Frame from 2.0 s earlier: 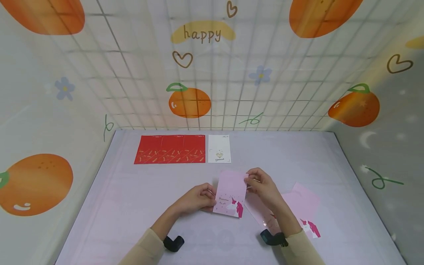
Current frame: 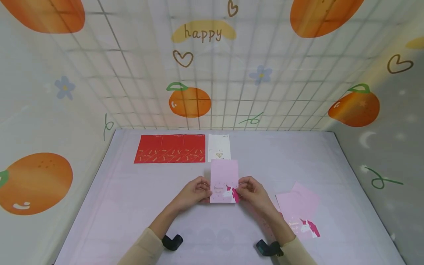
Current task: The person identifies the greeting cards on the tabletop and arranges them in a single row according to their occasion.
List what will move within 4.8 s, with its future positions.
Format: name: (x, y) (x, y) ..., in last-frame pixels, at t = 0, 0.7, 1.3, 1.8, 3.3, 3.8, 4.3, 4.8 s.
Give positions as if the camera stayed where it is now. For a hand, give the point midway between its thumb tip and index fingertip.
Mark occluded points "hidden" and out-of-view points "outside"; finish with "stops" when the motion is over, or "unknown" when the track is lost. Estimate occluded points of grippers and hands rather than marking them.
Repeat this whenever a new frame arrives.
pink unicorn greeting card: (225, 181) (231, 174) (246, 151) stops
left hand: (210, 189) (217, 180) (232, 158) (235, 151) (234, 153) (236, 152) (236, 155) (231, 169)
right hand: (236, 186) (243, 179) (256, 155) (258, 147) (255, 150) (255, 150) (256, 150) (259, 159)

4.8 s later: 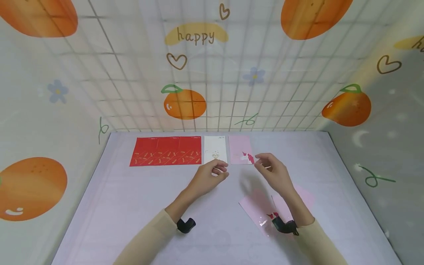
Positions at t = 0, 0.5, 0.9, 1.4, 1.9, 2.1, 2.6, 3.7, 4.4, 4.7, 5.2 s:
pink unicorn greeting card: (261, 211) (261, 211) (261, 211) (261, 211) (261, 211) (261, 211) (261, 211) (264, 211) (262, 211) (258, 207) (251, 202)
left hand: (226, 170) (221, 184) (220, 188) (224, 190) (232, 192) (234, 195) (239, 202) (242, 206) (242, 196) (240, 190) (236, 184)
right hand: (254, 160) (250, 175) (248, 179) (251, 179) (260, 180) (260, 182) (259, 189) (258, 193) (259, 189) (259, 186) (257, 182)

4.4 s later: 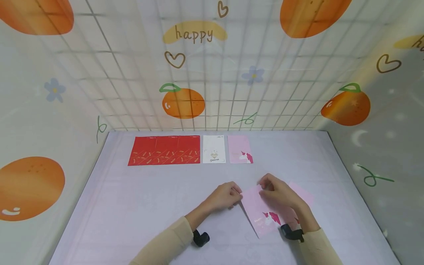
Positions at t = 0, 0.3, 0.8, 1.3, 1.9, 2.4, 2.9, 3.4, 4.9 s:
pink unicorn greeting card: (260, 211) (257, 207) (250, 202) (243, 201) (241, 201) (241, 198) (244, 192) (245, 190) (233, 176)
left hand: (240, 195) (238, 189) (235, 184) (230, 180) (228, 179) (227, 181) (230, 193) (230, 197) (219, 184)
right hand: (258, 188) (258, 185) (255, 182) (249, 181) (248, 181) (249, 178) (254, 173) (255, 171) (245, 182)

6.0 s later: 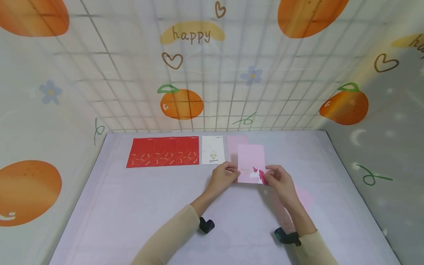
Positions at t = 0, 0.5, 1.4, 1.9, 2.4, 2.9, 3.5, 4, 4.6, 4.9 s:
pink unicorn greeting card: (251, 164) (262, 153) (261, 148) stops
left hand: (238, 170) (248, 159) (255, 158) (253, 161) (253, 163) (253, 164) (253, 164) (251, 170) (247, 181) (242, 187)
right hand: (263, 170) (273, 158) (273, 149) (272, 152) (272, 153) (271, 153) (273, 152) (274, 155) (267, 170) (262, 177)

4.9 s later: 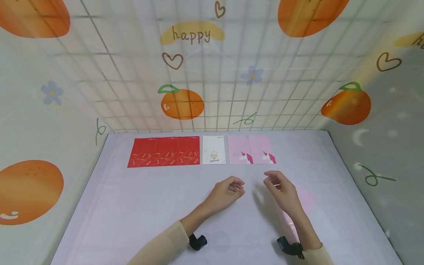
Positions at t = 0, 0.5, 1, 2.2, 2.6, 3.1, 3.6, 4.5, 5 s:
pink unicorn greeting card: (289, 219) (289, 219) (289, 219) (289, 219) (290, 215) (288, 213) (288, 213) (284, 209) (270, 205)
left hand: (243, 187) (239, 192) (243, 193) (271, 195) (271, 199) (271, 200) (273, 201) (273, 194) (263, 188)
right hand: (263, 177) (256, 181) (260, 184) (292, 193) (290, 194) (290, 195) (291, 195) (293, 189) (285, 186)

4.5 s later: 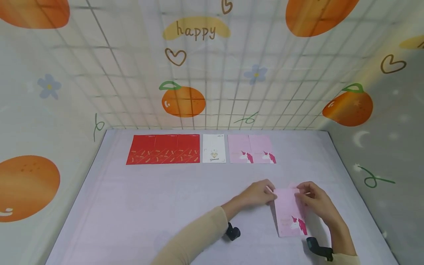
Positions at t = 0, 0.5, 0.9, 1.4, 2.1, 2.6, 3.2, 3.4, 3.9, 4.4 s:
pink unicorn greeting card: (290, 212) (277, 207) (265, 204) (249, 200) (225, 196) (221, 194) (221, 193) (222, 189) (224, 185) (225, 186)
left hand: (274, 194) (264, 187) (252, 183) (236, 180) (214, 175) (208, 175) (209, 175) (209, 177) (210, 189) (211, 192)
right hand: (294, 190) (285, 186) (274, 183) (258, 179) (236, 175) (230, 173) (231, 170) (232, 167) (235, 164) (236, 164)

